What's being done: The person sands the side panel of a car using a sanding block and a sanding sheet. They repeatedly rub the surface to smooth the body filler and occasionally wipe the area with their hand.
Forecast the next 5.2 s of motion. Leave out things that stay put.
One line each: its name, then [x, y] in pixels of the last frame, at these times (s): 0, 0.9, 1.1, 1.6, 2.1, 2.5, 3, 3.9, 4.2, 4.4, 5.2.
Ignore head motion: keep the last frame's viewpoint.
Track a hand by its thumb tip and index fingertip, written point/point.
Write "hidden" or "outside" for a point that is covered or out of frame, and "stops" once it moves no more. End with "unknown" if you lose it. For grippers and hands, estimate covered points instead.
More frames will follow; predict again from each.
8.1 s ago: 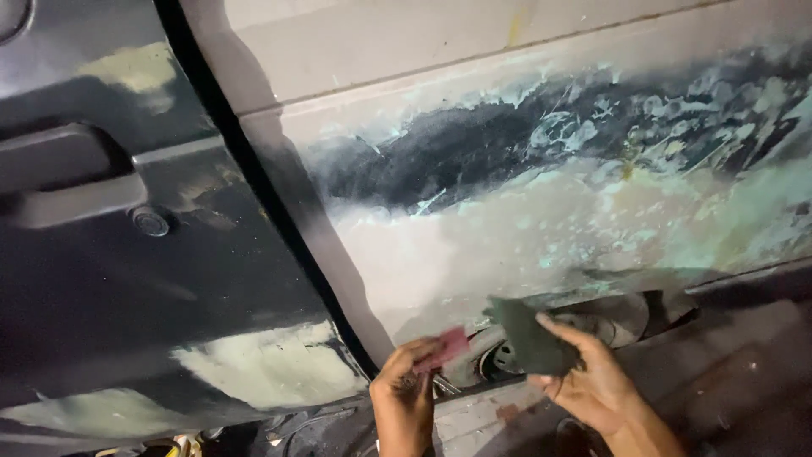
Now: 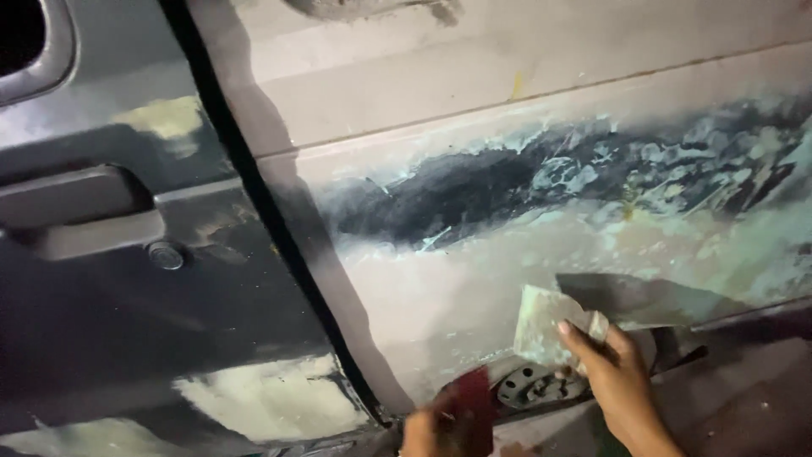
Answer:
red plastic spreader card: [469, 409] [457, 387] [457, 374] [478, 398] [465, 410] [447, 381] [472, 403] [455, 386] [454, 388] [449, 386] [447, 387]
filler-stained metal scraper: [554, 328] [533, 402] [554, 398] [565, 390] [498, 405] [538, 394] [567, 385] [543, 267] [491, 259] [484, 300] [490, 273]
left hand: [463, 414]/[470, 387] [437, 380]/[446, 365] [450, 387]/[454, 372] [451, 398]/[481, 394] [456, 396]/[462, 385] [438, 388]/[438, 385] [464, 408]/[482, 400] [440, 386]/[440, 383] [445, 394]/[437, 392] [437, 387]/[430, 390] [436, 391]/[432, 389]
right hand: [566, 326]/[560, 320] [572, 426]/[526, 401] [570, 403]/[577, 376] [578, 368]/[570, 372] [544, 432]/[494, 407] [558, 412]/[536, 382] [594, 385]/[601, 387] [570, 297]/[548, 260] [507, 292]/[467, 256] [499, 339]/[462, 300] [509, 310]/[466, 270]

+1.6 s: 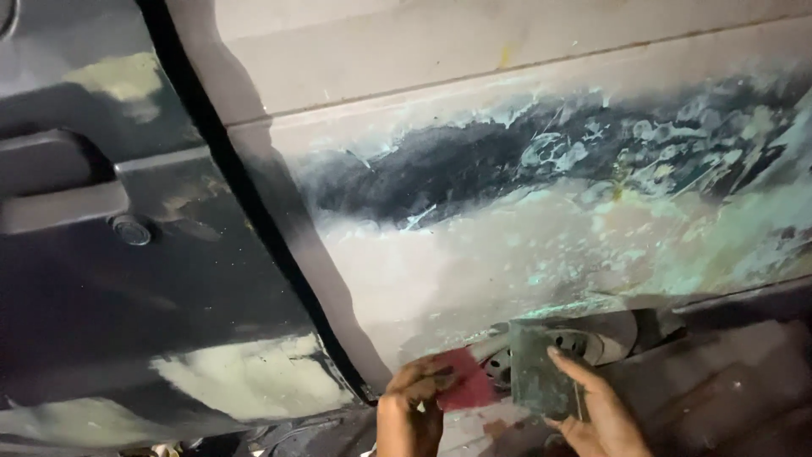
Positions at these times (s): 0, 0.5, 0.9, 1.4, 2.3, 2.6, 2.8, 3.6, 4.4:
red plastic spreader card: [459, 380] [447, 391] [428, 363] [453, 384] [438, 367] [436, 370] [432, 368] [430, 369] [469, 382]
filler-stained metal scraper: [546, 371] [479, 385] [519, 375] [548, 366] [525, 249] [475, 241] [467, 283] [474, 255] [515, 382]
left hand: [432, 380]/[462, 376] [438, 377]/[444, 366] [420, 369]/[420, 366] [445, 389]/[463, 381] [423, 368]/[422, 364] [428, 375]/[420, 373] [420, 369]/[412, 372] [419, 373]/[415, 370] [452, 390]/[472, 385]
right hand: [559, 349]/[552, 353] [524, 412]/[475, 388] [538, 392]/[517, 363] [574, 366]/[580, 367] [551, 279]/[530, 241] [490, 274]/[450, 238] [482, 321]/[446, 282] [492, 293]/[450, 252] [515, 354]/[516, 349]

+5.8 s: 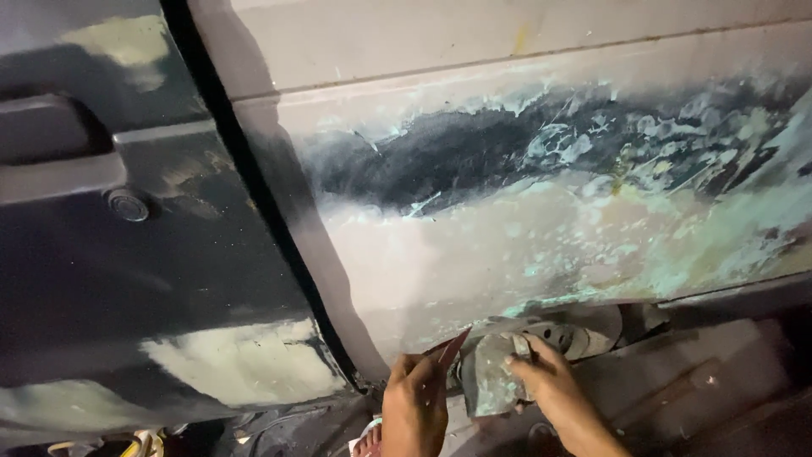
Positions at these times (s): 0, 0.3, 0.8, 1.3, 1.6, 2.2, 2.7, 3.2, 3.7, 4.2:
red plastic spreader card: [445, 354] [452, 383] [398, 342] [447, 359] [453, 370] [424, 346] [441, 361] [439, 367] [436, 366] [443, 367]
filler-stained metal scraper: [495, 373] [504, 348] [495, 381] [513, 354] [525, 330] [506, 359] [521, 350] [585, 230] [449, 238] [435, 251]
left hand: [442, 369]/[449, 355] [444, 382]/[446, 371] [390, 350]/[387, 334] [417, 384]/[444, 355] [442, 368]/[443, 362] [421, 355]/[424, 357] [421, 369]/[436, 359] [440, 376]/[439, 365] [429, 376]/[433, 367] [440, 379]/[442, 378]
right hand: [510, 356]/[529, 339] [517, 347]/[518, 322] [501, 383]/[491, 359] [533, 351]/[524, 346] [533, 351]/[547, 324] [518, 360]/[529, 331] [537, 350]/[531, 347] [595, 252]/[619, 214] [477, 277]/[415, 247] [468, 271]/[428, 234]

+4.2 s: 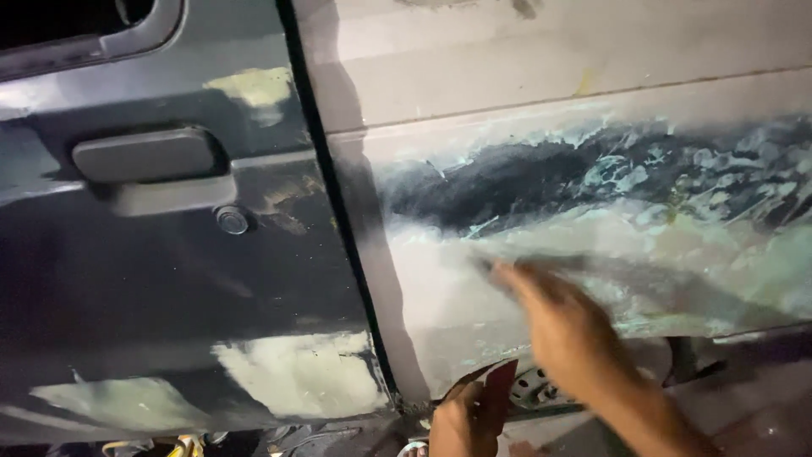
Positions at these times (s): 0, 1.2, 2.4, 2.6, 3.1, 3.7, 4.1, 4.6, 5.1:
red plastic spreader card: [495, 387] [472, 388] [506, 389] [503, 386] [498, 386] [494, 373] [504, 381] stops
filler-stained metal scraper: [497, 270] [547, 354] [556, 369] [549, 375] [543, 382] [555, 361] [566, 362] [568, 358] [556, 362]
left hand: [491, 400]/[493, 398] [468, 393]/[461, 389] [497, 379]/[496, 386] [492, 379]/[493, 381] [487, 380]/[465, 408] [496, 380]/[491, 377] [501, 389]/[503, 387] [488, 381]/[491, 374] [497, 376]/[494, 367]
right hand: [529, 291]/[492, 254] [557, 356]/[554, 339] [567, 368]/[568, 348] [557, 375]/[555, 357] [554, 388]/[546, 367] [578, 387]/[569, 359] [585, 360]/[588, 340] [581, 367]/[583, 344] [569, 373]/[565, 354]

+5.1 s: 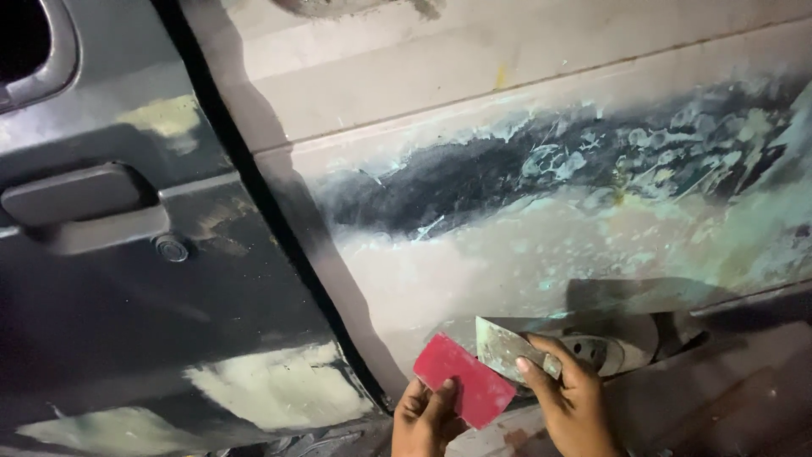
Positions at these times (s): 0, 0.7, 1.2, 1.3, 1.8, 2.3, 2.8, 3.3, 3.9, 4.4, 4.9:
red plastic spreader card: [464, 382] [465, 382] [460, 386] [460, 386] [463, 388] [465, 392] [445, 364] [463, 373] [448, 383] [437, 395] [436, 388]
filler-stained metal scraper: [514, 352] [517, 356] [505, 368] [505, 369] [506, 376] [510, 383] [539, 350] [527, 349] [542, 349] [548, 352] [563, 329]
left hand: [453, 373]/[454, 363] [455, 381]/[430, 409] [449, 382]/[415, 419] [449, 381]/[417, 418] [452, 384]/[418, 420] [454, 389]/[418, 423] [437, 373]/[423, 410] [460, 379]/[462, 372] [435, 382]/[429, 401] [426, 381]/[430, 390] [425, 385]/[423, 377]
right hand: [525, 362]/[523, 343] [526, 363]/[525, 343] [515, 374]/[510, 353] [514, 375]/[507, 353] [515, 382]/[510, 361] [515, 386]/[509, 368] [586, 390]/[554, 345] [544, 343]/[546, 322] [566, 355]/[558, 336] [582, 350]/[568, 337] [590, 324]/[581, 320]

